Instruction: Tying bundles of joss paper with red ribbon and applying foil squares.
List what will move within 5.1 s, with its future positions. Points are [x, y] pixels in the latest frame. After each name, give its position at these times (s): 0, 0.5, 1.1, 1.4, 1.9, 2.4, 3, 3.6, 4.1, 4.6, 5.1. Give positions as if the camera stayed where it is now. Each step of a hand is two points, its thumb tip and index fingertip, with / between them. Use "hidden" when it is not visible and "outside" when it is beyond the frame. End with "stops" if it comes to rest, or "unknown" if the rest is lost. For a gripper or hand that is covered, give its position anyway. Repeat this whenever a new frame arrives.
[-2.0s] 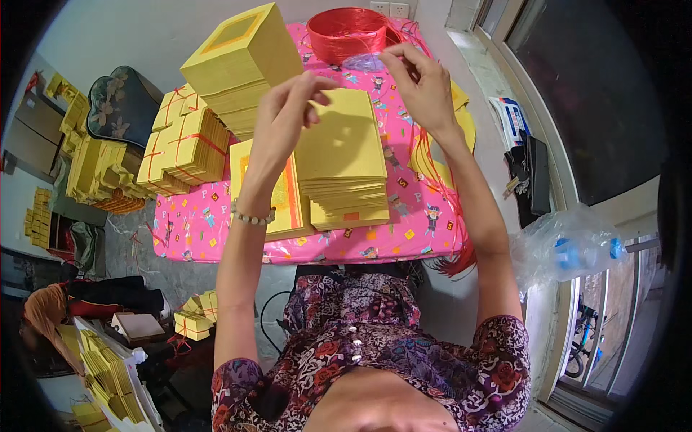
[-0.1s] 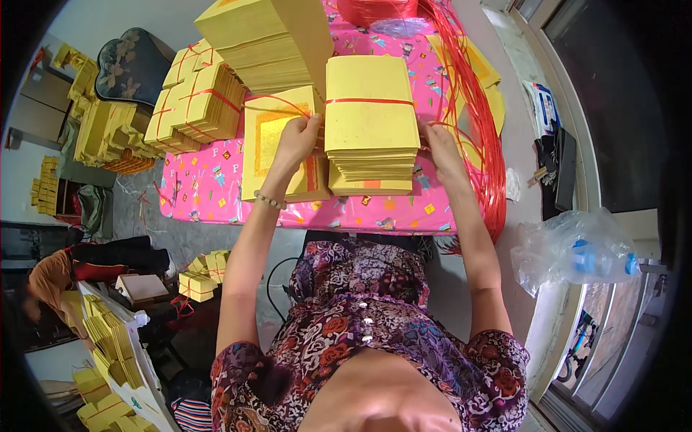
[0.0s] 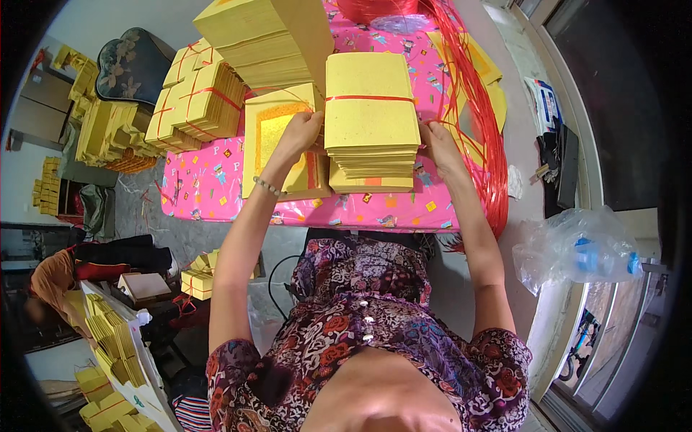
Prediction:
length of red ribbon: [370, 97] [370, 98] [378, 94] [376, 93] [374, 101] [361, 115] [306, 41] [322, 63] [356, 52] [358, 44] [356, 58]
left hand: [323, 109]/[326, 126] [344, 117]/[337, 124] [344, 113]/[353, 119] [341, 117]/[353, 118] [341, 107]/[354, 111] [329, 76]/[356, 79] [319, 49]/[339, 45] [331, 82]/[349, 77] [357, 72]/[363, 73] [375, 65]/[367, 67] [378, 52]/[376, 57]
right hand: [417, 120]/[409, 126] [410, 119]/[406, 126] [414, 118]/[407, 124] [414, 118]/[406, 124] [420, 110]/[411, 112] [425, 83]/[416, 85] [416, 48]/[410, 48] [392, 59]/[387, 61] [385, 49]/[379, 48] [364, 55]/[360, 49] [388, 41]/[384, 53]

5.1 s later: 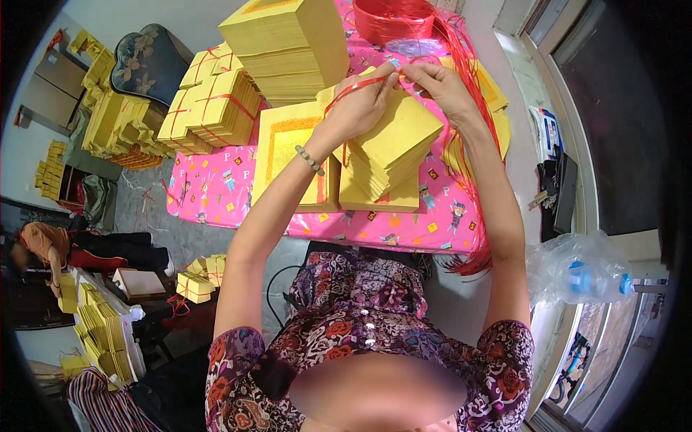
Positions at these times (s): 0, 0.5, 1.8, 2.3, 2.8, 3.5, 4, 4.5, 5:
length of red ribbon: [373, 80] [384, 100] [377, 111] [374, 111] [371, 109] [389, 110] [382, 133] [381, 132] [386, 117]
left hand: [395, 76]/[392, 81] [377, 108]/[384, 107] [362, 96]/[367, 106] [346, 68]/[340, 74] [344, 81]/[347, 89] [346, 93]/[346, 104] [346, 90]/[352, 99] [320, 108]/[332, 104] [314, 103]/[327, 97]
right hand: [405, 66]/[399, 77] [402, 83]/[402, 90] [426, 175]/[419, 182] [415, 174]/[411, 181] [411, 170]/[408, 175] [445, 155]/[436, 152] [445, 143]/[439, 141] [451, 117]/[446, 113] [452, 98]/[445, 96]

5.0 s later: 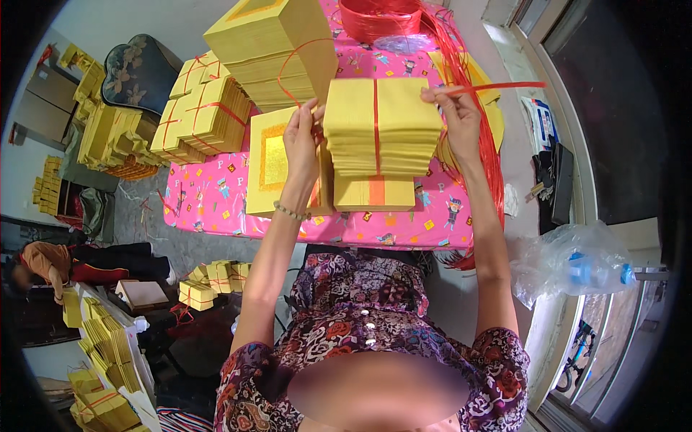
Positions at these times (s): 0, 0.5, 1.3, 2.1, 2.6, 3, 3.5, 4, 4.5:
stack of folded yellow joss paper: [382, 124] [387, 133] stops
length of red ribbon: [376, 117] [382, 127] [378, 150] [378, 159] [377, 160] [376, 158] [374, 158] [374, 162] [374, 155]
left hand: [304, 106]/[316, 99] [335, 79]/[347, 77] [437, 109]/[431, 113] [434, 114]/[440, 110] [427, 114]/[434, 110] [428, 117]/[433, 112] [424, 112]/[422, 112] [418, 108]/[414, 111] [426, 101]/[421, 104]
right hand: [443, 94]/[435, 92] [444, 109]/[437, 106] [441, 99]/[440, 96] [440, 104]/[426, 106] [455, 103]/[458, 116] [451, 112]/[449, 116] [443, 127]/[444, 133] [433, 135]/[433, 144] [438, 134]/[437, 141]

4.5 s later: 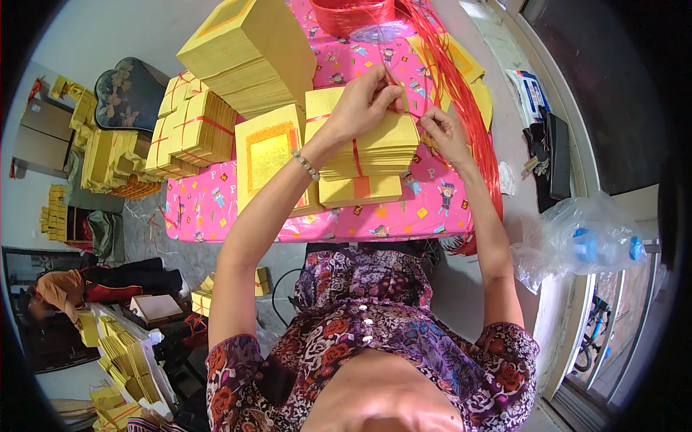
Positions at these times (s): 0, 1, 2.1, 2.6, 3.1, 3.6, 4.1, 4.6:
length of red ribbon: [356, 149] [358, 136] [358, 165] [359, 169] [385, 113] [354, 116] [352, 138] [352, 139]
left hand: [398, 87]/[393, 91] [423, 101]/[412, 105] [408, 106]/[410, 99] [405, 104]/[406, 100] [385, 116]/[384, 107] [321, 117]/[323, 119] [333, 165]/[296, 130] [327, 136]/[308, 122]
right hand: [420, 119]/[420, 127] [419, 84]/[420, 81] [417, 109]/[411, 103] [414, 104]/[407, 103] [419, 111]/[423, 109] [402, 114]/[395, 106] [398, 156]/[408, 104] [388, 131]/[398, 103]

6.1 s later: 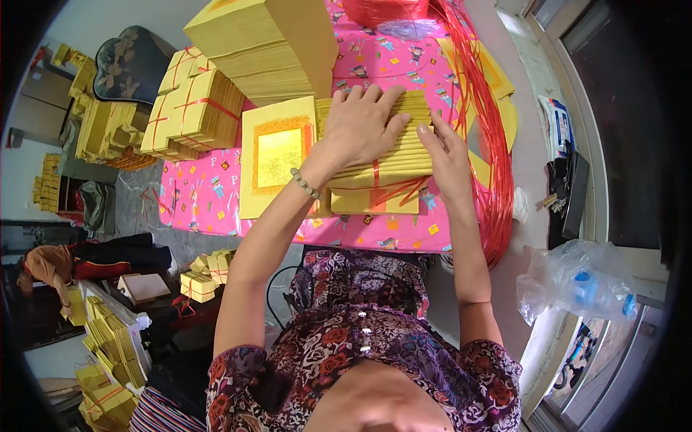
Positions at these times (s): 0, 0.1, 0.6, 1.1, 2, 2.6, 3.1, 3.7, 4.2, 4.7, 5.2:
stack of folded yellow joss paper: [377, 138] [377, 138] [378, 138] [378, 137] [381, 137] [382, 138] [378, 137] [378, 138] [383, 123] [381, 139] [381, 137]
length of red ribbon: [376, 173] [379, 174] [378, 154] [378, 145] [380, 144] [381, 143] [380, 144] [378, 144] [384, 100] [394, 145] [386, 142]
left hand: [403, 118]/[395, 87] [407, 120]/[398, 88] [390, 105]/[378, 68] [356, 143]/[322, 120] [341, 98]/[314, 87] [341, 99]/[336, 86] [349, 157]/[315, 130] [346, 157]/[327, 134] [308, 159]/[319, 115] [357, 195]/[298, 108] [381, 193]/[318, 118]
right hand: [422, 129]/[424, 110] [423, 130]/[423, 111] [429, 121]/[424, 107] [421, 140]/[428, 116] [410, 86]/[397, 89] [412, 84]/[400, 86] [433, 142]/[428, 125] [423, 147]/[428, 125] [444, 165]/[451, 111] [413, 178]/[438, 130] [438, 152]/[455, 119]

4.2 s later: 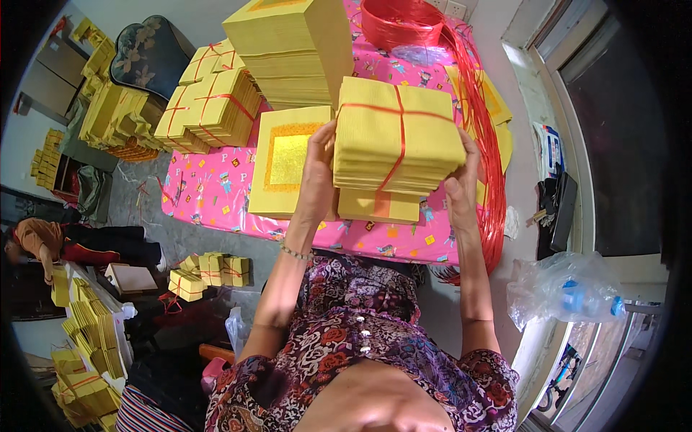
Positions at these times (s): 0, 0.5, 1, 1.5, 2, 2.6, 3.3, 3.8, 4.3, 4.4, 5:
stack of folded yellow joss paper: [397, 134] [392, 149] [392, 148] [390, 149] [395, 149] [398, 147] [263, 165] [166, 192] [174, 170] stops
length of red ribbon: [401, 113] [404, 155] [397, 152] [397, 151] [397, 150] [402, 146] [272, 188] [158, 193] [164, 167] stops
left hand: [330, 157]/[338, 122] [368, 196]/[318, 114] [387, 199]/[337, 125] [373, 163]/[333, 130] [377, 206]/[312, 129] [382, 204]/[330, 123] [253, 210]/[226, 166] [150, 212]/[156, 200] [149, 182]/[160, 176] [148, 181]/[161, 175] [191, 184]/[173, 179]
right hand: [448, 174]/[455, 130] [417, 188]/[442, 147] [442, 165]/[458, 138] [434, 135]/[427, 123] [454, 181]/[446, 140] [420, 187]/[426, 159] [331, 173]/[326, 107] [425, 176]/[420, 156] [418, 197]/[415, 182] [416, 203]/[414, 187] [404, 215]/[406, 197]

